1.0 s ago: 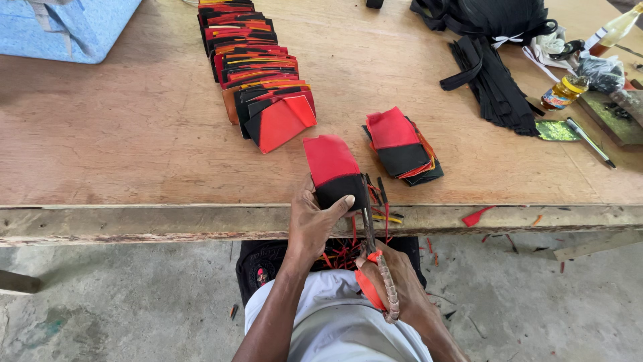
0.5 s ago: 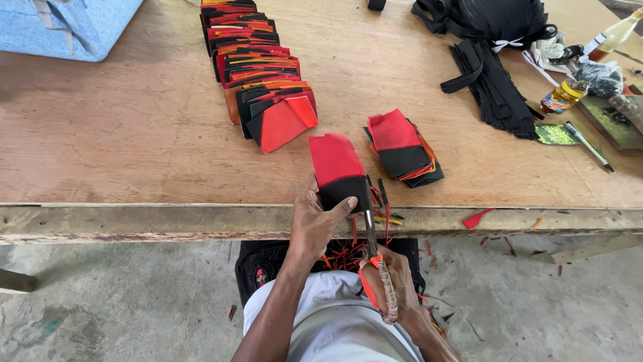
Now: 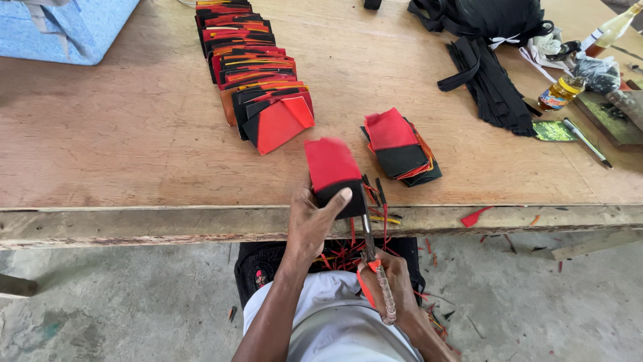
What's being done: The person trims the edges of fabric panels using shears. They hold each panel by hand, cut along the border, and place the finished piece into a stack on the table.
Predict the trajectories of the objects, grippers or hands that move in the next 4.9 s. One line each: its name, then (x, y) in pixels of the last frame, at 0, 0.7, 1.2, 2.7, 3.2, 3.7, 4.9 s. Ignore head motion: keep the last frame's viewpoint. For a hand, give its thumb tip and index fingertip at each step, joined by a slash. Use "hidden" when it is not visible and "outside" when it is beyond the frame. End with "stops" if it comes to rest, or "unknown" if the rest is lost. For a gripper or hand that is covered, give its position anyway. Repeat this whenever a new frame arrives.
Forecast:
red and black fabric panel: (336, 178) (336, 175) (338, 180) (346, 209) (349, 215) (350, 223) (318, 211)
shears with wrapped handles: (374, 261) (374, 249) (375, 253) (376, 253) (378, 249) (380, 247) (373, 257)
left hand: (349, 194)/(337, 167) (354, 188)/(337, 161) (355, 191)/(339, 163) (355, 192)/(348, 172) (361, 197)/(355, 176) (361, 202)/(361, 189) (346, 203)/(344, 198)
right hand: (361, 265)/(369, 275) (360, 250)/(368, 257) (362, 254)/(370, 266) (360, 258)/(358, 249) (360, 244)/(368, 252) (363, 244)/(367, 251) (356, 268)/(369, 266)

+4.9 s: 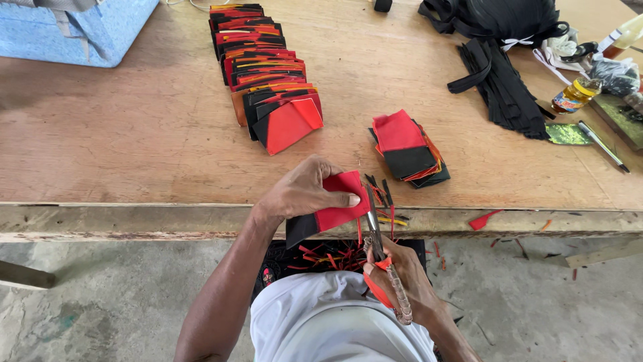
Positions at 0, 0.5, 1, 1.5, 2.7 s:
red and black fabric panel: (328, 210) (324, 210) (323, 210) (329, 219) (305, 119)
left hand: (355, 203)/(354, 198) (354, 204)/(356, 197) (355, 193)/(352, 192) (360, 204)/(360, 201) (316, 117)/(320, 94)

